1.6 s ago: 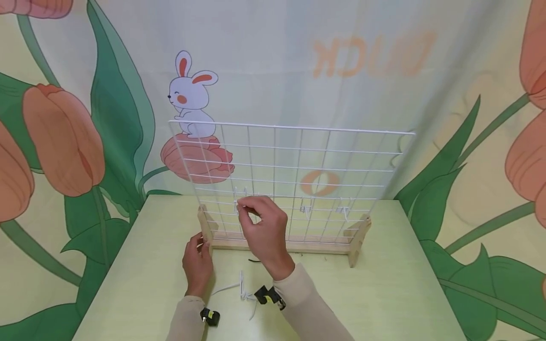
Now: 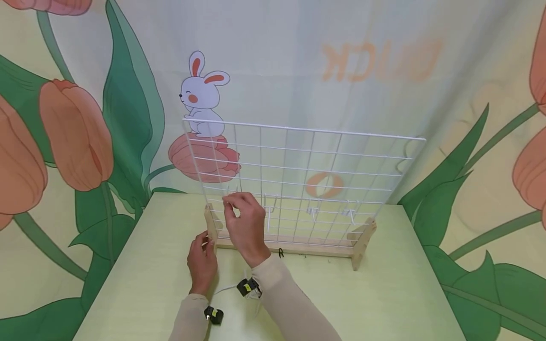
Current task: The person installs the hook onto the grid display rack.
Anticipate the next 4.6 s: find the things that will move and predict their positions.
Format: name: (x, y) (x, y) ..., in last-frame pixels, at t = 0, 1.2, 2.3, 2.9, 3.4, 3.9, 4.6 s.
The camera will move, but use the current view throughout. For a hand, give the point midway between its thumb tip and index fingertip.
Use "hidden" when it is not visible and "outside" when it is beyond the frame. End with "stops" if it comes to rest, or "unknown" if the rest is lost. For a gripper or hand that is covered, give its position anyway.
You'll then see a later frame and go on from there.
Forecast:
black metal hook: (281, 253) (281, 253) (283, 262) (283, 264) (282, 269) (286, 274) (286, 274)
right hand: (227, 197) (237, 230) (278, 259) (282, 261) (287, 262) (291, 261) (284, 268)

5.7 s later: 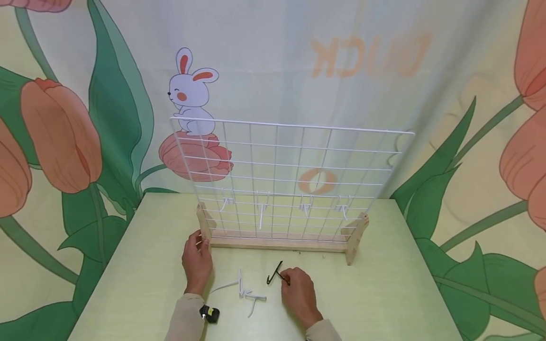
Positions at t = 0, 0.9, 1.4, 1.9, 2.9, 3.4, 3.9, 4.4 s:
black metal hook: (278, 274) (282, 271) (284, 266) (299, 249) (318, 229) stops
right hand: (282, 270) (284, 261) (286, 255) (300, 242) (316, 227) (311, 234) (311, 237) (308, 245)

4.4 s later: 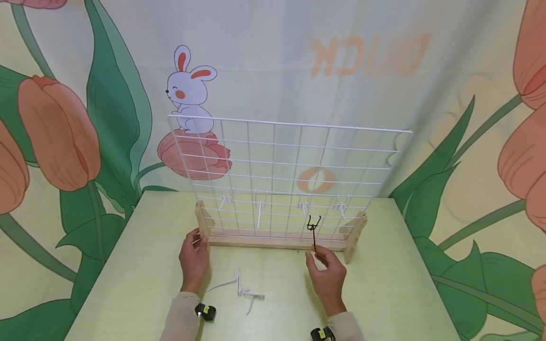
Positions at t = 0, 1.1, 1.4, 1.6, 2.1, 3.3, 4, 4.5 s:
white metal hook: (253, 296) (253, 295) (252, 295) (254, 296) (258, 299) (260, 300) (260, 300) (264, 295)
right hand: (306, 244) (258, 283) (259, 284) (262, 283) (261, 279) (266, 291) (267, 286) (267, 280)

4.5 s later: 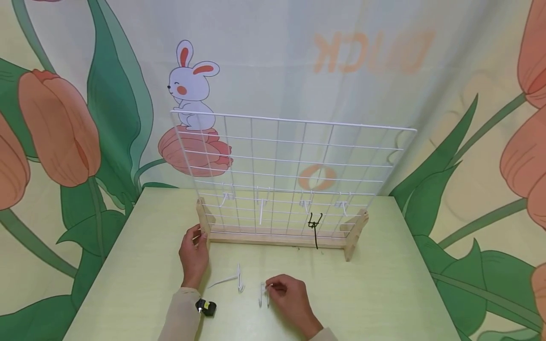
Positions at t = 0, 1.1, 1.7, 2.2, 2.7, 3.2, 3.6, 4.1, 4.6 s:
white metal hook: (264, 292) (272, 260) (278, 232) (279, 222) stops
right hand: (268, 277) (272, 250) (276, 227) (276, 219) (275, 225) (277, 232) (271, 248) (249, 268) (240, 276)

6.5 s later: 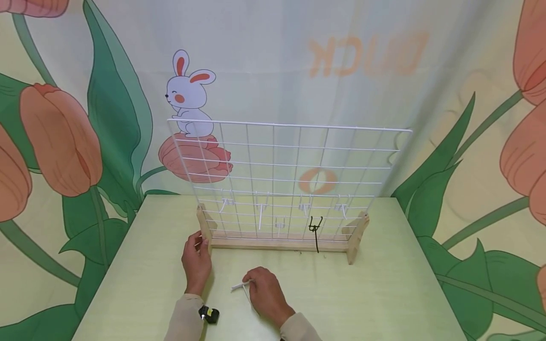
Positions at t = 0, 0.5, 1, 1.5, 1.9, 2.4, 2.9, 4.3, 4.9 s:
white metal hook: (242, 286) (244, 285) (243, 287) (242, 291) (243, 290) (246, 289) (252, 286) (247, 246) (246, 230)
right hand: (250, 273) (253, 277) (249, 284) (251, 282) (252, 282) (253, 278) (255, 272) (251, 240) (245, 226)

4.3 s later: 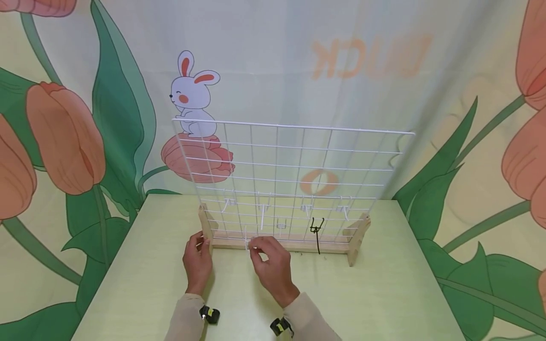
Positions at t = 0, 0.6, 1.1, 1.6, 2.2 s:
white metal hook: (249, 246) (248, 230) stops
right hand: (252, 240) (247, 227) (244, 226) (244, 231) (245, 236)

